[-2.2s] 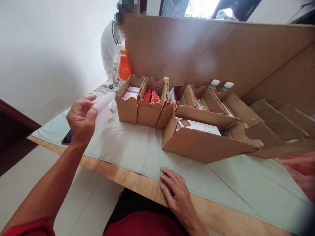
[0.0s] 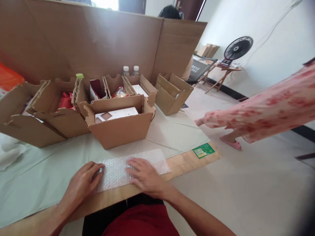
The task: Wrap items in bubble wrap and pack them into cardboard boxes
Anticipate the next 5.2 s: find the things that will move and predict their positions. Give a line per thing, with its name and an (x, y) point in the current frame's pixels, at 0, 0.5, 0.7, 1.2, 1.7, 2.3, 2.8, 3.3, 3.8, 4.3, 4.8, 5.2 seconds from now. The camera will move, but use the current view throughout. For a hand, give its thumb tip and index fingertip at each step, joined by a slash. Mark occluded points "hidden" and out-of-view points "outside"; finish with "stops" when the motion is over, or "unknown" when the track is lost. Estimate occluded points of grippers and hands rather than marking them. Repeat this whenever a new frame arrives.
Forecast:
bubble wrap strip: (129, 169) (118, 171) (121, 170) (81, 187) (79, 173) (78, 164) (78, 163) (79, 165) (79, 166) (79, 166) (94, 187) (135, 124)
right hand: (132, 178)/(127, 170) (154, 158)/(150, 152) (154, 161)/(154, 161) (118, 203)/(107, 193) (114, 206)/(93, 208) (91, 177)/(90, 170) (86, 187)/(81, 189) (88, 187)/(82, 184) (89, 185)/(82, 180) (89, 174)/(83, 170) (101, 190)/(102, 168) (142, 129)/(139, 122)

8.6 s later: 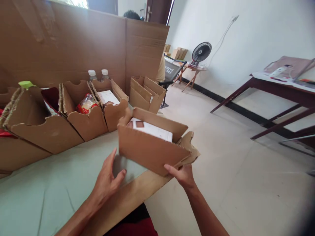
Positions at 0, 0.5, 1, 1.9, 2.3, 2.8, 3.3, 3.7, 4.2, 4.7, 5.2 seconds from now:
cardboard box with white carton: (154, 143) (153, 124) (145, 113) (132, 97) stops
cardboard box with white carton: (110, 104) (110, 104) (110, 104) (110, 104) (110, 110) (149, 148) (63, 148) (67, 147) (60, 149) (62, 146) (55, 146)
white product carton: (108, 98) (108, 98) (108, 98) (108, 98) (108, 98) (108, 98) (108, 98) (87, 137) (70, 144) (57, 138) (57, 138)
left hand: (122, 168)/(115, 150) (125, 172)/(129, 161) (124, 173)/(129, 165) (125, 173)/(129, 165) (112, 162)/(112, 151) (127, 171)/(118, 148) (56, 175)/(46, 170) (63, 177)/(56, 168) (60, 177)/(54, 168) (58, 177)/(52, 171) (51, 177)/(39, 162)
right hand: (164, 162)/(173, 145) (151, 142)/(175, 132) unknown

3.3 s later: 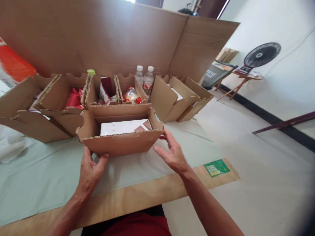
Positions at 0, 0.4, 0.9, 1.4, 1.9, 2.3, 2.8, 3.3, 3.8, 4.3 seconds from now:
cardboard box with white carton: (123, 131) (122, 131) (117, 131) (119, 129) (115, 128) (112, 128) stops
white product carton: (125, 128) (125, 126) (116, 128) (111, 122) stops
thin bubble wrap sheet: (11, 148) (11, 148) (11, 148) (11, 148) (11, 148) (2, 147) (37, 168) (101, 176) (122, 179) outside
left hand: (105, 151)/(98, 144) (108, 154)/(103, 145) (107, 153)/(102, 145) (106, 152)/(101, 147) (101, 151)/(93, 136) (3, 153)/outside outside/(5, 177) (73, 189)/(68, 166) (68, 214)/(71, 214) outside
right hand: (154, 144)/(156, 124) (128, 131)/(146, 133) (127, 150)/(135, 131) (163, 139)/(172, 125) (139, 145)/(142, 132) (144, 156)/(143, 152) (114, 177)/(113, 160) (115, 176)/(112, 179) (134, 170)/(135, 165) (87, 181)/(85, 184)

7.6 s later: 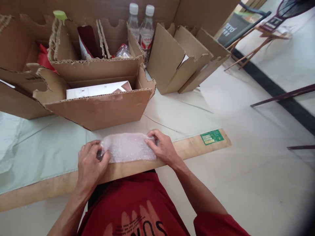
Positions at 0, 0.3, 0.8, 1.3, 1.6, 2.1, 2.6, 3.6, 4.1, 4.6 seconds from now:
bubble wrap strip: (128, 147) (133, 159) (127, 166) (122, 157) (124, 152) (121, 153) (118, 147) (119, 162) (174, 64) (151, 68)
left hand: (103, 151)/(101, 152) (110, 144)/(110, 135) (121, 190)/(129, 184) (117, 170)/(115, 155) (118, 168)/(115, 154) (118, 171)/(116, 156) (110, 148)/(109, 139) (118, 165)/(118, 158) (96, 105)/(104, 96) unknown
right hand: (146, 140)/(147, 138) (150, 170)/(149, 153) (147, 183)/(147, 160) (142, 181)/(135, 179) (138, 155)/(135, 143) (135, 166)/(126, 164) (129, 159)/(124, 150) (126, 187)/(125, 148) (172, 85)/(186, 60) (157, 71)/(156, 62)

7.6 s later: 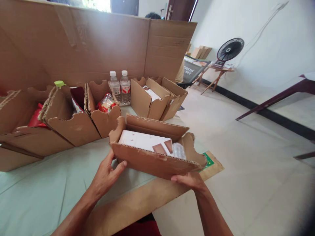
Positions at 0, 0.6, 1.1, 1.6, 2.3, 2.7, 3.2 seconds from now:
cardboard box with white carton: (153, 149) (147, 130) (143, 120) (130, 105) (133, 108) (129, 104) (129, 104)
cardboard box with clear snack packet: (104, 109) (104, 109) (104, 109) (104, 109) (104, 109) (104, 109) (107, 121)
left hand: (124, 160)/(122, 149) (127, 166)/(130, 154) (127, 168)/(131, 157) (124, 165)/(128, 156) (129, 129)/(125, 118) (123, 162)/(126, 149) (96, 188)/(102, 182)
right hand: (167, 175)/(167, 162) (143, 154)/(170, 141) (141, 140)/(168, 127) (147, 125)/(153, 115) (154, 110)/(155, 109) (135, 116)/(130, 105) (115, 133)/(115, 136)

